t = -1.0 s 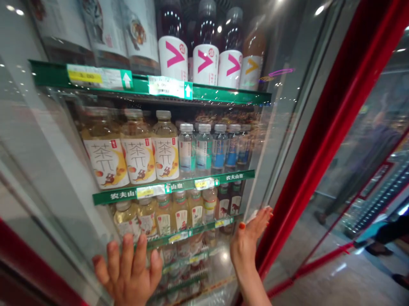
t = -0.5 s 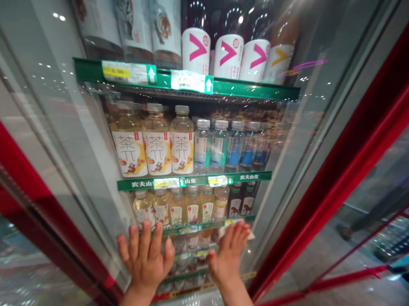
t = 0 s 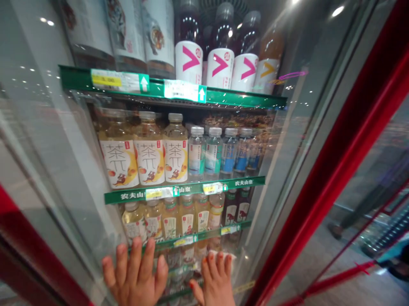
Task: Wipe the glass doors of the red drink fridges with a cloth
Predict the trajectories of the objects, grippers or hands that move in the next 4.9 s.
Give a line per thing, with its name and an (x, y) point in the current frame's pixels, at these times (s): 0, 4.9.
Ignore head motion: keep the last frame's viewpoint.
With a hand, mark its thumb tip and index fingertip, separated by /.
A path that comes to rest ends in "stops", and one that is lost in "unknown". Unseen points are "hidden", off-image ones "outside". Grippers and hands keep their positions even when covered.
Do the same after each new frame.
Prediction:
white wiping cloth: (219, 257) (155, 195)
left hand: (159, 248)/(151, 241) (191, 213)/(160, 196)

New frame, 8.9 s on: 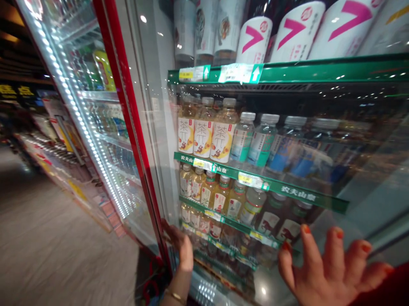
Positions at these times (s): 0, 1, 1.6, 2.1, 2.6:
white wiping cloth: hidden hidden (236, 232) (269, 234) (250, 197)
right hand: (281, 245)/(305, 232) (284, 250)/(303, 233) (287, 248)/(308, 234) (286, 247)/(302, 238) (254, 279)/(264, 251)

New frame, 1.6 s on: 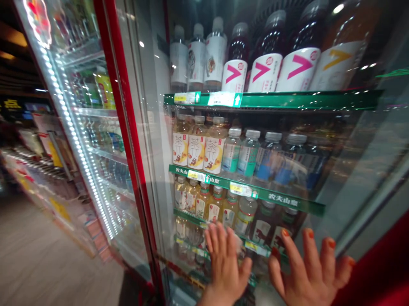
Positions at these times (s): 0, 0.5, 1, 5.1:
white wiping cloth: (230, 241) (259, 240) (240, 205) (248, 251)
left hand: (233, 248)/(224, 226) (255, 246)/(255, 221) (242, 226)/(228, 193) unknown
right hand: (275, 252)/(289, 236) (276, 253)/(286, 241) (246, 284)/(252, 254) (224, 249)/(230, 238)

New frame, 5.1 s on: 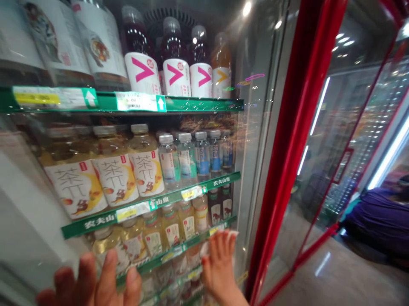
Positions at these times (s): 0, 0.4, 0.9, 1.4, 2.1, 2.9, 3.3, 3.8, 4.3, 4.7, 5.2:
white wiping cloth: (219, 241) (194, 267) (211, 269) (216, 256) (197, 211) (217, 180) (222, 145) (197, 168) (160, 212) (96, 209) (66, 176)
right hand: (200, 263)/(202, 248) (197, 276)/(210, 257) (209, 273)/(224, 256) (203, 264)/(217, 238) (183, 230)/(189, 207) (198, 208)/(212, 184) (191, 180)/(204, 144) (180, 197)/(181, 165) (153, 229)/(131, 205) (102, 220)/(43, 192) (66, 195)/(1, 143)

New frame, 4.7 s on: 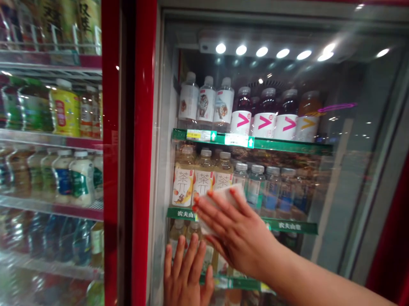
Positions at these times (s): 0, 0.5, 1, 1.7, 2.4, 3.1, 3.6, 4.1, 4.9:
white wiping cloth: (220, 207) (217, 182) (253, 148) (239, 258) (330, 274) (251, 268) (290, 238) (306, 209) (241, 197)
right hand: (216, 215)/(206, 187) (210, 192)/(205, 161) (231, 172)/(236, 139) (245, 264)/(254, 241) (291, 272)/(330, 265) (231, 273)/(239, 252) (262, 242)/(286, 222) (268, 215)/(296, 192) (220, 210)/(235, 182)

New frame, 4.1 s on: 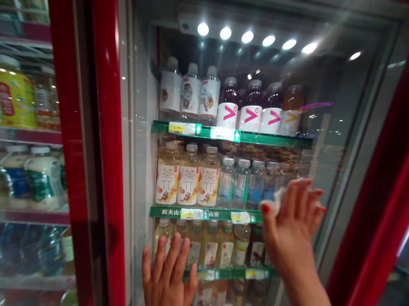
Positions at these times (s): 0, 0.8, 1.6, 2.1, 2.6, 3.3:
white wiping cloth: (288, 201) (224, 192) (257, 257) (231, 287) (245, 260) (313, 219)
right hand: (252, 208)/(278, 185) (203, 206)/(219, 176) (243, 266)/(264, 249) (223, 295)/(238, 275) (229, 268)/(249, 247) (279, 224)/(323, 213)

